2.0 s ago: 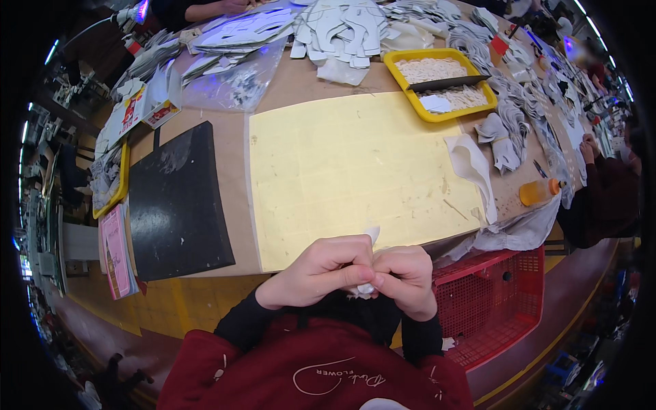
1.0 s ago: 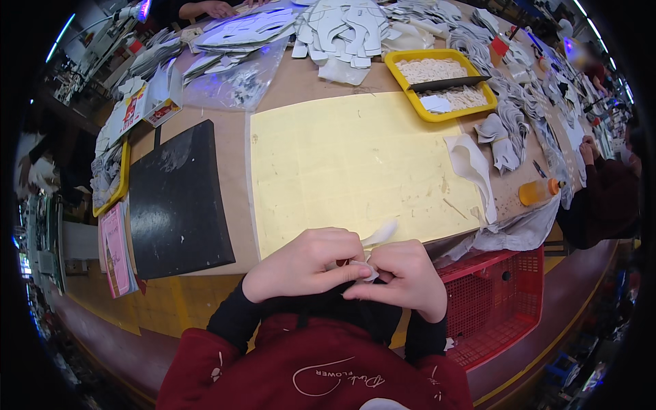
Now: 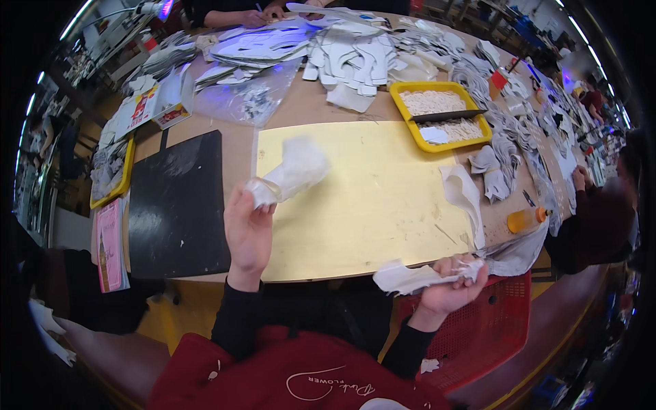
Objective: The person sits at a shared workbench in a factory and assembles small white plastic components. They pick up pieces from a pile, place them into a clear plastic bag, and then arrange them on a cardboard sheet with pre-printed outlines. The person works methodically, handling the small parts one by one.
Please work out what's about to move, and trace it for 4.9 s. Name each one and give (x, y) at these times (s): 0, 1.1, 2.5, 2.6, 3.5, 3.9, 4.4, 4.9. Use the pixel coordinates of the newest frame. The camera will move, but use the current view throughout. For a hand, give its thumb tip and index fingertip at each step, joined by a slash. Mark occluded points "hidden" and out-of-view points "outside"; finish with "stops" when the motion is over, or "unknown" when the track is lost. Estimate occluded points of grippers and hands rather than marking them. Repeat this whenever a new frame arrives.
translucent white plastic film scraps: (292, 171) (334, 192) (329, 215) (335, 209) (441, 51) (397, 96) (333, 167) (324, 174)
left hand: (247, 191)/(257, 201) (295, 165)/(286, 164) (328, 195)/(340, 188) (322, 190)/(325, 179) (326, 208)/(329, 201) (329, 221)/(334, 210) (304, 175)/(322, 167) (318, 186)/(326, 177)
right hand: (486, 263)/(469, 283) (405, 229)/(422, 202) (328, 228)/(343, 174) (331, 215)/(342, 176) (454, 45)/(457, 41) (402, 82)/(405, 70) (349, 156)/(341, 131) (340, 166)/(333, 134)

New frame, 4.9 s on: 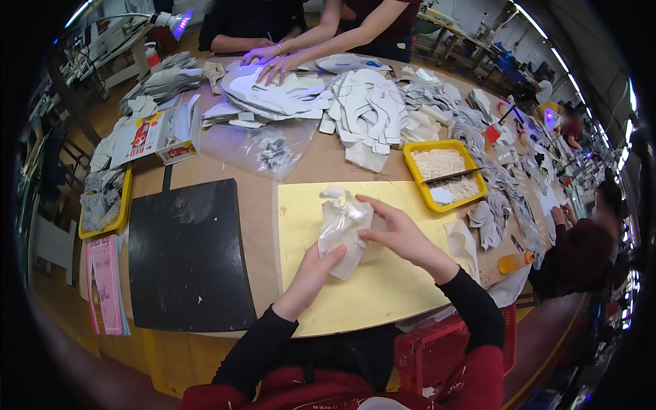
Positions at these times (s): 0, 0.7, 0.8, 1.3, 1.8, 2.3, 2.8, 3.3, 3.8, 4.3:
translucent white plastic film scraps: (343, 232) (374, 160) stops
left hand: (342, 245)/(344, 235) (348, 259)/(352, 251) (352, 263)/(356, 256) (361, 260)/(363, 254) (363, 252)/(366, 247) (353, 245)/(356, 240) (327, 256)/(330, 252) (321, 260)/(322, 260) (324, 261)/(324, 262) (329, 261)/(329, 262)
right hand: (364, 228)/(356, 196) (376, 209)/(379, 196) (392, 229)/(394, 219) (419, 254)/(428, 242) (416, 258)/(426, 244) (411, 262)/(420, 248) (404, 273)/(410, 261) (546, 269)/(542, 267) (545, 249)/(542, 246) (568, 234)/(564, 230)

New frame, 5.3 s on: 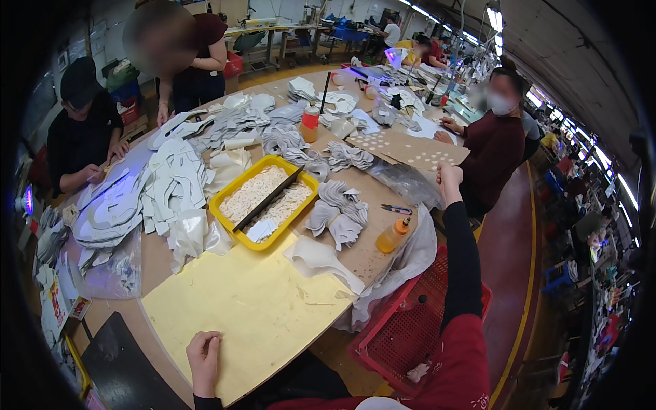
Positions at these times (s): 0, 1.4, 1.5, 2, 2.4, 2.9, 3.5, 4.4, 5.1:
smaller cardboard sheet with white pieces: (415, 151) (352, 209) (346, 208) (316, 219) (310, 197) (425, 154) (232, 342) (253, 333) (253, 333)
larger cardboard sheet with white pieces: (374, 141) (225, 238) (221, 239) (213, 245) (210, 241) (86, 282) (101, 293) (201, 292) (333, 226)
small white plastic eyelet piece: hidden (356, 197) (349, 197) (317, 226) (362, 198) (429, 156) (259, 320) hidden (247, 316)
small white plastic eyelet piece: hidden (372, 166) (365, 168) (324, 211) (373, 178) (444, 129) (288, 314) hidden (273, 305)
left hand: (215, 339)/(217, 337) (314, 325)/(307, 289) (315, 326)/(307, 291) (287, 331)/(289, 313) (269, 339)/(280, 330) (158, 375)/(136, 343) (170, 406)/(147, 366) (247, 397)/(242, 371) (236, 382)/(227, 351)
right hand: (438, 165)/(439, 167) (451, 252)/(436, 229) (444, 253)/(429, 233) (425, 246)/(402, 240) (444, 223)/(425, 220) (462, 268)/(463, 229) (273, 399)/(268, 397) (298, 399)/(289, 385) (413, 234)/(399, 229)

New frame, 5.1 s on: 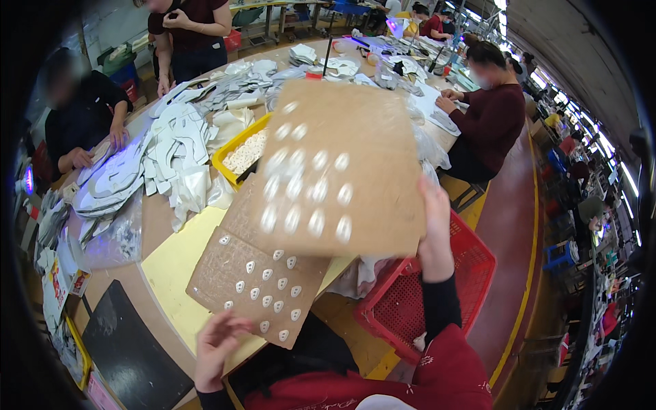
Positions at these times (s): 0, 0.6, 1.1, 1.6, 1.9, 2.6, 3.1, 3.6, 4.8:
smaller cardboard sheet with white pieces: (256, 272) (256, 272) (227, 274) (235, 272) (249, 267) (268, 266) (243, 294) stops
larger cardboard sheet with white pieces: (338, 172) (402, 109) stops
small white plastic eyelet piece: (250, 266) (250, 266) (250, 266) (253, 268) (255, 270) (267, 269) (305, 276) (240, 342) hidden
small white plastic eyelet piece: (278, 254) (278, 254) (278, 254) (278, 254) (278, 254) (278, 254) (278, 254) (278, 254) (250, 304)
left hand: (238, 342)/(229, 307) (191, 318)/(182, 301) (202, 301)/(202, 284) (202, 302)/(204, 288) (202, 305)/(203, 291) (195, 303)/(197, 291) (164, 327)/(162, 306) (207, 324)/(234, 303) (219, 329)/(223, 311)
right hand: (420, 179)/(405, 174) (436, 112)/(427, 114) (324, 262)/(313, 253) (258, 276)/(261, 258) (256, 278)/(262, 263) (269, 273)/(268, 269) (312, 281)/(308, 270) (255, 348)/(243, 337) (257, 307)/(256, 297)

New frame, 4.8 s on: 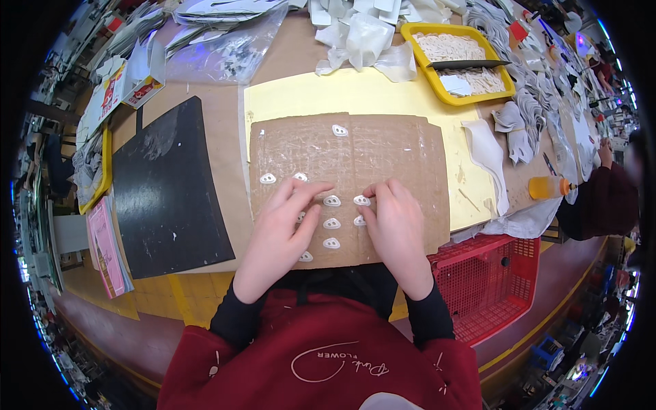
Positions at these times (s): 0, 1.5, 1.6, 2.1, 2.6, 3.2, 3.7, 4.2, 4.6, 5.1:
small white plastic eyelet piece: (362, 200) (466, 197) (543, 213) (574, 193) (562, 177) (563, 176) (577, 172) (570, 182) (552, 204) (612, 188)
left hand: (310, 211)/(328, 193) (299, 198)/(319, 183) (299, 196)/(319, 181) (309, 120)/(321, 89) (307, 105)/(313, 76) (302, 111)/(313, 80) (284, 110)/(296, 79) (466, 90)/(469, 106) (546, 151)/(542, 167) (513, 90)/(501, 94)
right hand: (364, 207)/(371, 196) (466, 213)/(469, 201) (531, 221)/(542, 210) (573, 192)/(575, 190) (564, 179)/(565, 177) (564, 177)/(564, 177) (570, 175)/(575, 172) (602, 162)/(606, 157) (546, 222)/(555, 198) (606, 193)/(608, 190)

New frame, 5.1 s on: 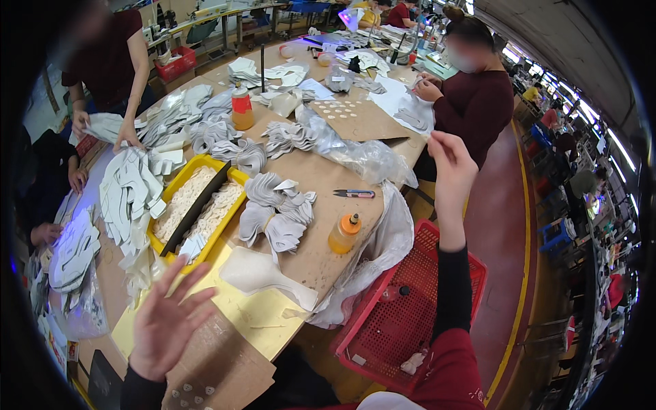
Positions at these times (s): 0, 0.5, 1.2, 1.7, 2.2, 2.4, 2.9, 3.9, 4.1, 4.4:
small white plastic eyelet piece: (428, 135) (408, 151) (406, 154) hidden hidden hidden hidden hidden hidden hidden
left hand: (154, 284)/(184, 257) (112, 324)/(118, 306) (114, 323)/(119, 311) (111, 343)/(114, 332) (161, 391)/(153, 377) (185, 395)/(170, 379) (220, 400)/(206, 387) (213, 394)/(205, 383) (186, 377)/(177, 364) (168, 344)/(160, 333)
right hand: (429, 147)/(429, 140) (409, 149)/(410, 149) (411, 147)/(410, 150) (430, 125)/(429, 123) (386, 247)/(383, 233) (260, 363)/(252, 356) (228, 388)/(217, 380) (232, 397)/(218, 387) (237, 394)/(222, 383) (247, 388)/(233, 379)

